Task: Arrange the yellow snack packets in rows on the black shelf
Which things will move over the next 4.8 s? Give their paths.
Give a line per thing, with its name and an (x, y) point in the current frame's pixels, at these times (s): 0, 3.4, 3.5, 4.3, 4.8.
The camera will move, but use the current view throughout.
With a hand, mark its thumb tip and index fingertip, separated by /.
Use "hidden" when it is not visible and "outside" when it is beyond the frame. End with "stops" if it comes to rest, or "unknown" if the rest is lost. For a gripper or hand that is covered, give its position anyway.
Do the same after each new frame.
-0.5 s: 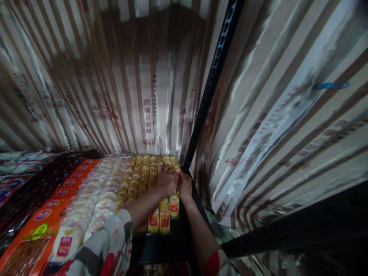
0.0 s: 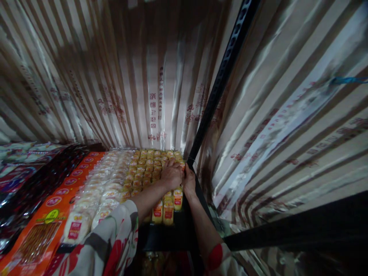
yellow snack packet: hidden (153, 269) (157, 275) (193, 212) (192, 173)
left hand: (182, 172)/(183, 172) (146, 275)/outside outside/(151, 266) (188, 215)/(188, 209) (188, 190)/(192, 184)

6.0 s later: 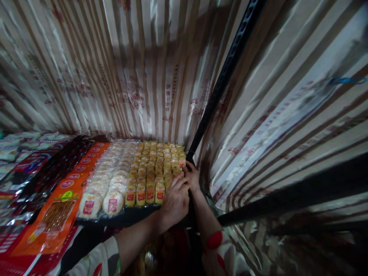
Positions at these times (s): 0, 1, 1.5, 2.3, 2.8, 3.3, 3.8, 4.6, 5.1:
yellow snack packet: hidden hidden hidden (157, 255) (163, 249) (166, 246) (170, 245) (191, 223) (195, 180)

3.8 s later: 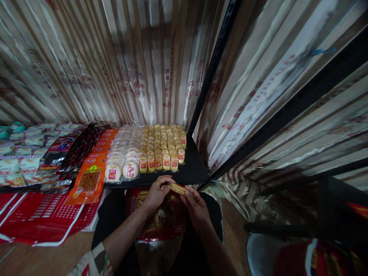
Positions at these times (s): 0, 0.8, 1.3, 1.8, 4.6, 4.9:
yellow snack packet: (178, 189) (192, 176) (194, 151) (186, 145) stops
yellow snack packet: hidden hidden hidden hidden (163, 197) (171, 196)
left hand: (169, 189)/(174, 183) (184, 183)/(187, 179) (190, 173)/(191, 164) (189, 169)/(187, 159) (164, 207)/(166, 203) (163, 200)/(166, 195)
right hand: (187, 191)/(185, 187) (191, 178)/(195, 173) (195, 153)/(199, 146) (188, 146)/(188, 141) (170, 208)/(163, 205) (171, 200)/(170, 186)

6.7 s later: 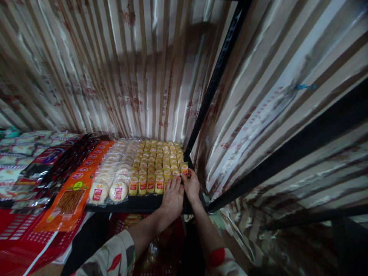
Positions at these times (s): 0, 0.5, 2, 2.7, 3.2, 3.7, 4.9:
yellow snack packet: hidden hidden hidden hidden (161, 230) (183, 204) (183, 177)

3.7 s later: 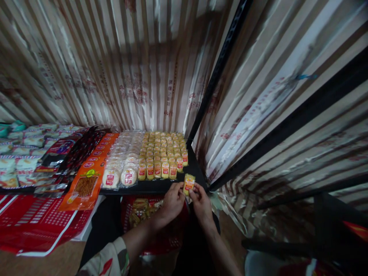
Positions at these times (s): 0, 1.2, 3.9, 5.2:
yellow snack packet: (189, 185) (186, 164) stops
yellow snack packet: hidden hidden (158, 210) (182, 188)
left hand: (182, 193)/(186, 183) (187, 178)/(185, 170) (153, 217)/(156, 209) (179, 185)/(181, 176)
right hand: (190, 189)/(191, 183) (189, 165)/(190, 160) (162, 205)/(159, 213) (184, 193)/(182, 186)

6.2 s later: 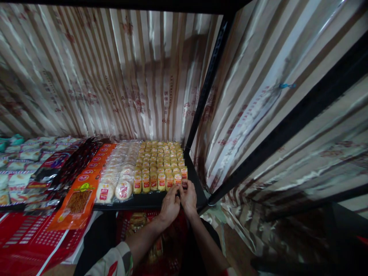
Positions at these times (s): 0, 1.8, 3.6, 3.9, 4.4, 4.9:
yellow snack packet: (185, 183) (184, 174) stops
yellow snack packet: hidden hidden (159, 221) (168, 213) (191, 187) (186, 180)
left hand: (176, 199)/(181, 186) (150, 245)/(151, 245) (158, 222)/(160, 219) (165, 215)/(167, 206) (183, 199)/(184, 186) (179, 198)/(184, 188)
right hand: (181, 185)/(181, 182) (165, 249)/(163, 245) (166, 225)/(166, 217) (173, 220)/(173, 206) (191, 190)/(192, 186) (188, 182)/(188, 178)

